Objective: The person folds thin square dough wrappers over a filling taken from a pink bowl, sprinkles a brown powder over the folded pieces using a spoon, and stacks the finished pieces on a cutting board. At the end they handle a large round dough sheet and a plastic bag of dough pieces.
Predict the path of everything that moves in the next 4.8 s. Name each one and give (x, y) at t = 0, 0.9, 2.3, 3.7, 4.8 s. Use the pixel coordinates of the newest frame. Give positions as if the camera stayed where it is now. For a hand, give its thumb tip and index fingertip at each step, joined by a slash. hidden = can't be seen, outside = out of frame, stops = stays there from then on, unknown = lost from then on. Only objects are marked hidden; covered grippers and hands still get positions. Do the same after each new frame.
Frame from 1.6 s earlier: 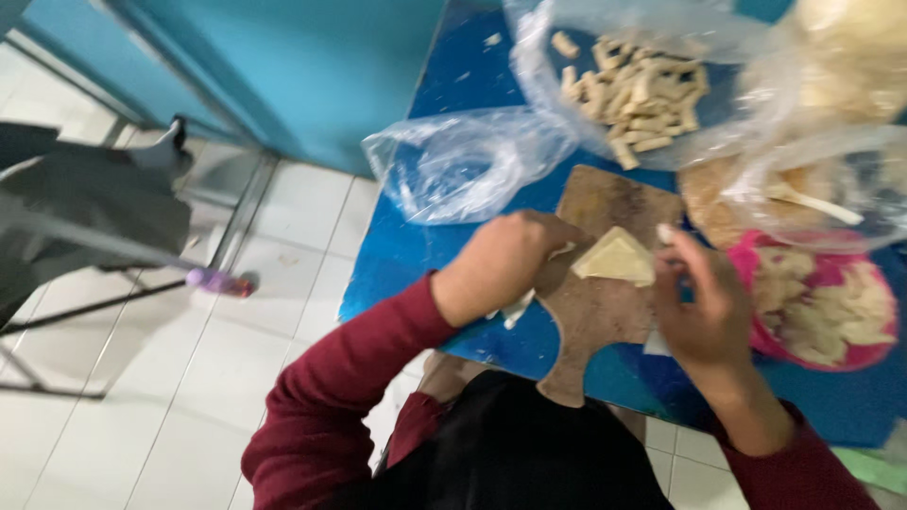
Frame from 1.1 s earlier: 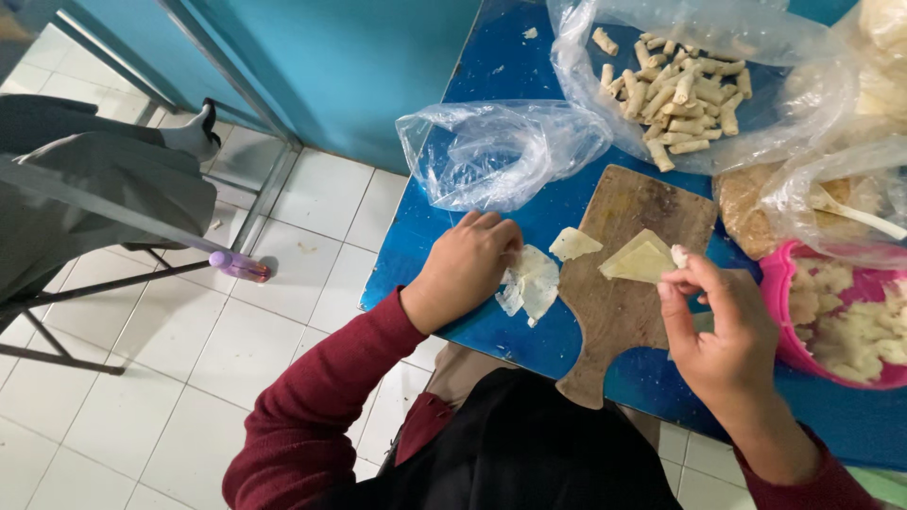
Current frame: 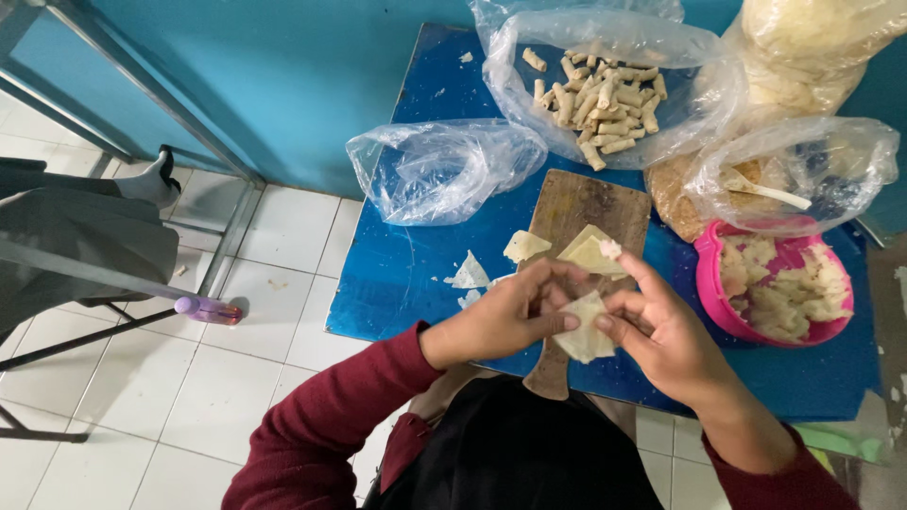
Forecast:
thin pale dough wrapper: (584, 327) (592, 277) (609, 282) (591, 302) (613, 294)
left hand: (580, 327)/(588, 276) (580, 263)/(576, 228) (610, 257)/(607, 251) (583, 281)/(592, 251) (587, 310)/(608, 283)
right hand: (598, 321)/(609, 253) (601, 268)/(618, 221) (629, 265)/(657, 205) (610, 303)/(639, 247) (651, 322)/(667, 267)

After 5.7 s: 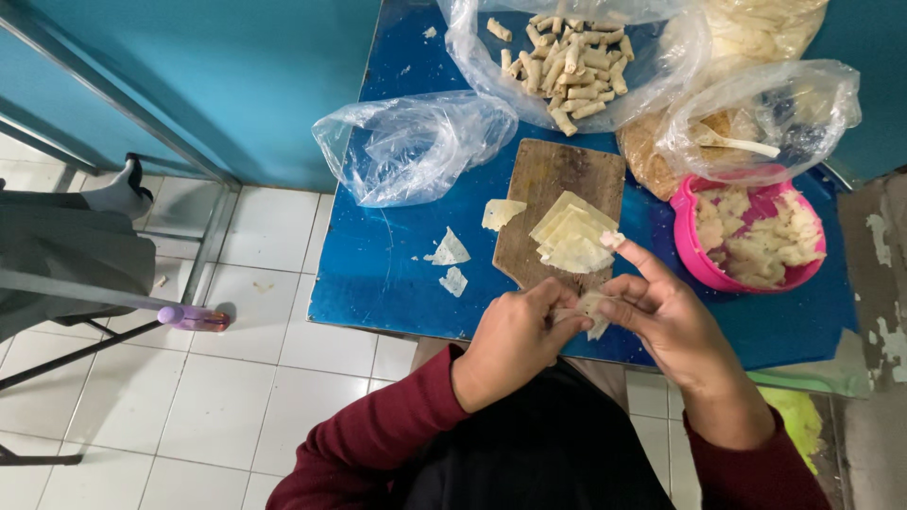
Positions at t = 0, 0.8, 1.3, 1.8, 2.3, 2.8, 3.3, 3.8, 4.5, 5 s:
thin pale dough wrapper: (591, 313) (579, 277) (594, 269) (592, 272) (585, 273) (587, 275) (592, 271) stops
left hand: (591, 323)/(569, 310) (554, 277)/(546, 270) (578, 308)/(572, 285) (582, 312)/(575, 268) (577, 313)/(573, 266) (580, 315)/(569, 278) (572, 319)/(571, 279) (572, 313)/(570, 277) stops
right hand: (607, 304)/(608, 243) (575, 268)/(598, 209) (600, 256)/(592, 230) (588, 254)/(577, 215) (613, 290)/(584, 254) (645, 283)/(570, 265) (641, 203)/(575, 189) (632, 192)/(573, 170) (748, 324)/(755, 302) (743, 316)/(761, 289)

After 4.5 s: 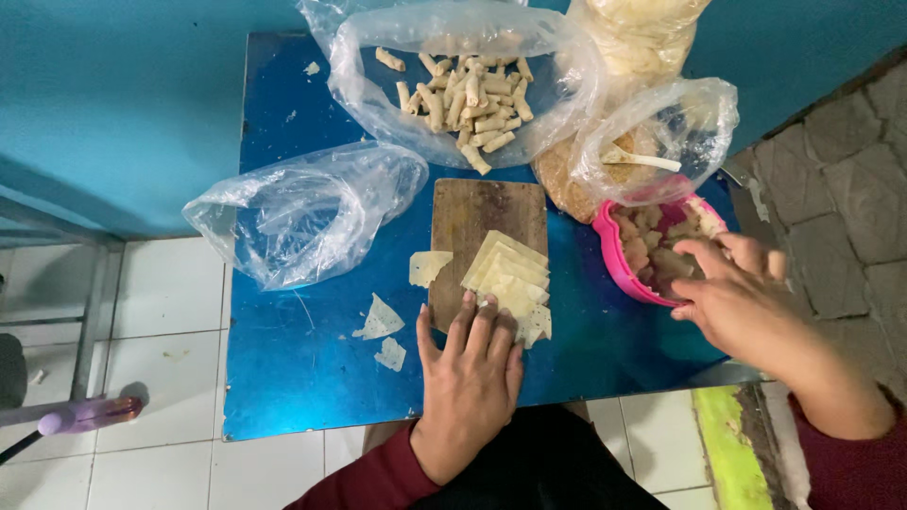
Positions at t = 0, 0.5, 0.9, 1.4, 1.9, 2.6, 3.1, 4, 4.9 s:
right hand: (675, 320)/(676, 297) (669, 316)/(681, 290) (657, 312)/(656, 273) (662, 311)/(676, 286) (655, 310)/(675, 295) (553, 303)/(517, 274) (566, 278)/(504, 271) (540, 244)/(488, 225) (566, 254)/(514, 224)

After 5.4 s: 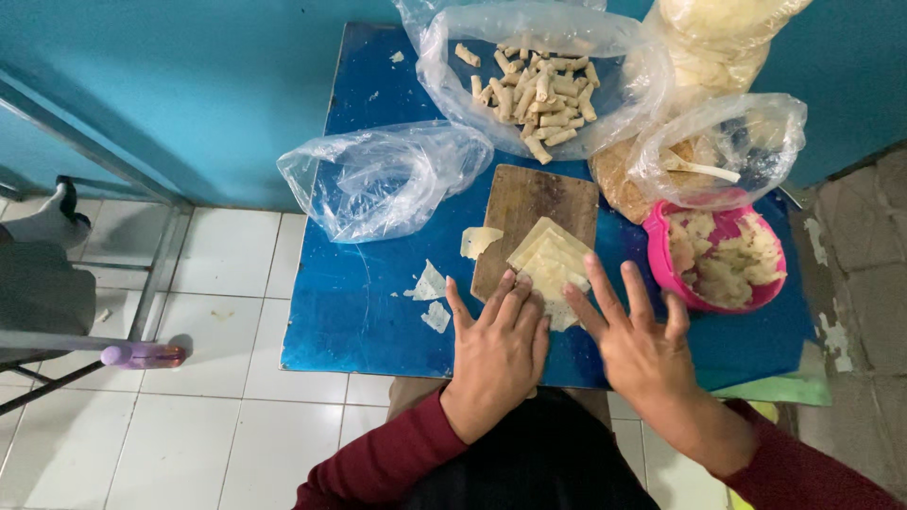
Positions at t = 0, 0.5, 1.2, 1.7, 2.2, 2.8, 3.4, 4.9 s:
white plastic spoon: (699, 169) (699, 169) (699, 169) (699, 169) (699, 169) (693, 168) (673, 171) (616, 285)
left hand: (542, 322)/(537, 299) (531, 321)/(530, 306) (529, 320)/(530, 299) (540, 319)/(541, 298) (538, 314)/(535, 298) (528, 318)/(529, 297) (513, 327)/(504, 308) (519, 322)/(501, 312)
right hand: (611, 320)/(570, 285) (592, 328)/(544, 293) (604, 297)/(575, 256) (604, 268)/(585, 268) (613, 259)/(598, 240) (692, 175)/(721, 169) (685, 181)/(687, 175) (656, 292)/(644, 283)

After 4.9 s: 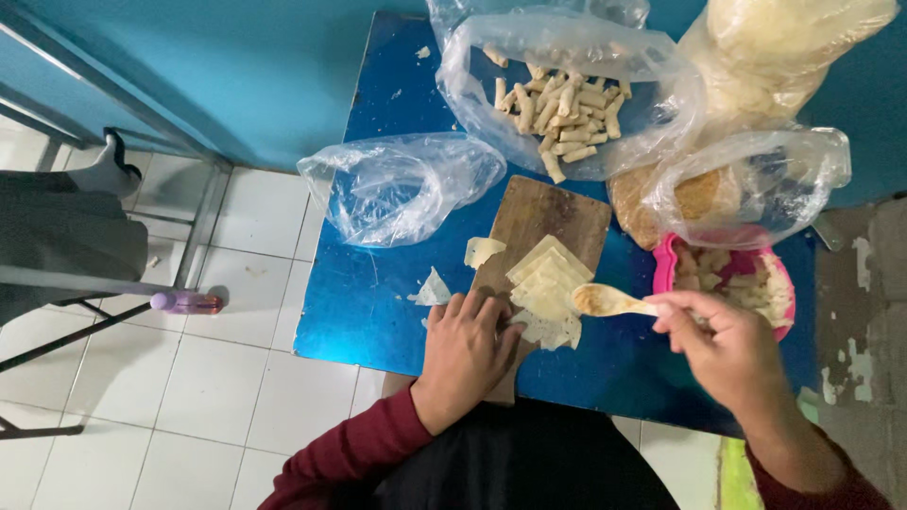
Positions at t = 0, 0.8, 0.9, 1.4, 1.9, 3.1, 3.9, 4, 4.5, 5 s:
white plastic spoon: (624, 303) (756, 222) (806, 187) (726, 189) stops
left hand: (521, 329)/(505, 317) (535, 332)/(525, 323) (539, 332)/(529, 321) (541, 335)/(550, 318) (545, 337)/(548, 322) (533, 337)/(536, 322) (535, 337)/(535, 321) (533, 333)/(535, 317) (534, 331)/(536, 312) (531, 333)/(537, 309)
right hand: (666, 312)/(656, 301) (794, 282)/(792, 272) (826, 238)/(827, 234) (598, 323)/(616, 316) (567, 342)/(570, 333) (566, 339)/(556, 323) (557, 337)/(553, 317) (562, 328)/(553, 312) (554, 323)/(556, 314) (553, 318)/(549, 301)

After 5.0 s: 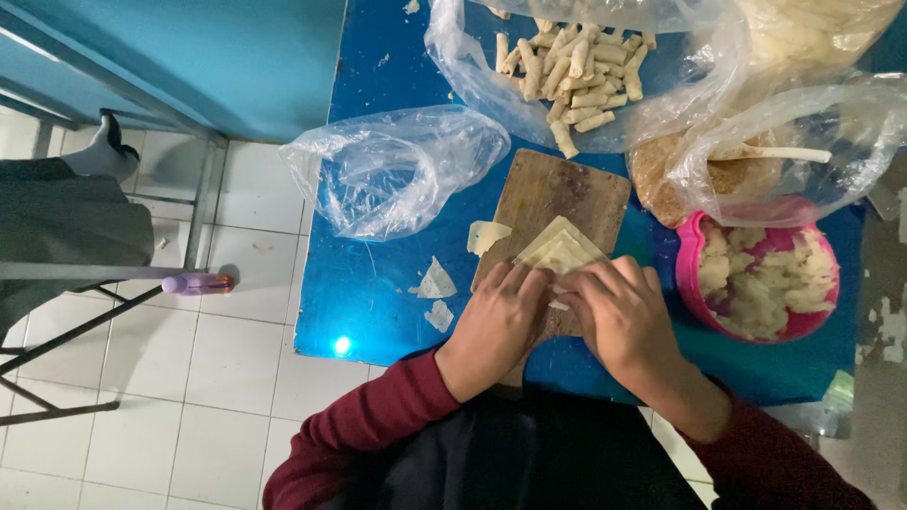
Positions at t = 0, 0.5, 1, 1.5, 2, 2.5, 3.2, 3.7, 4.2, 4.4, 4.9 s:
thin pale dough wrapper: (557, 295) (551, 287) (565, 261) (561, 247) (567, 271) (554, 275) (574, 319) (581, 319) (575, 315) (576, 316) (578, 322)
left hand: (543, 314)/(549, 289) (543, 301)/(546, 274) (543, 295)/(537, 276) (545, 289)/(537, 276) (559, 286)/(553, 275) (555, 288)/(552, 273) (575, 336)/(579, 309) (580, 333)/(591, 310) (576, 329)/(584, 309) (575, 334)/(582, 311) (581, 337)/(592, 314)
right hand: (565, 298)/(561, 281) (571, 305)/(562, 276) (592, 246)/(587, 219) (590, 248)/(590, 236) (576, 292)/(578, 262) (619, 302)/(618, 272) (699, 333)/(705, 310) (639, 360)/(628, 324) (639, 338)/(596, 320) (647, 345)/(617, 323) (594, 353)/(608, 316)

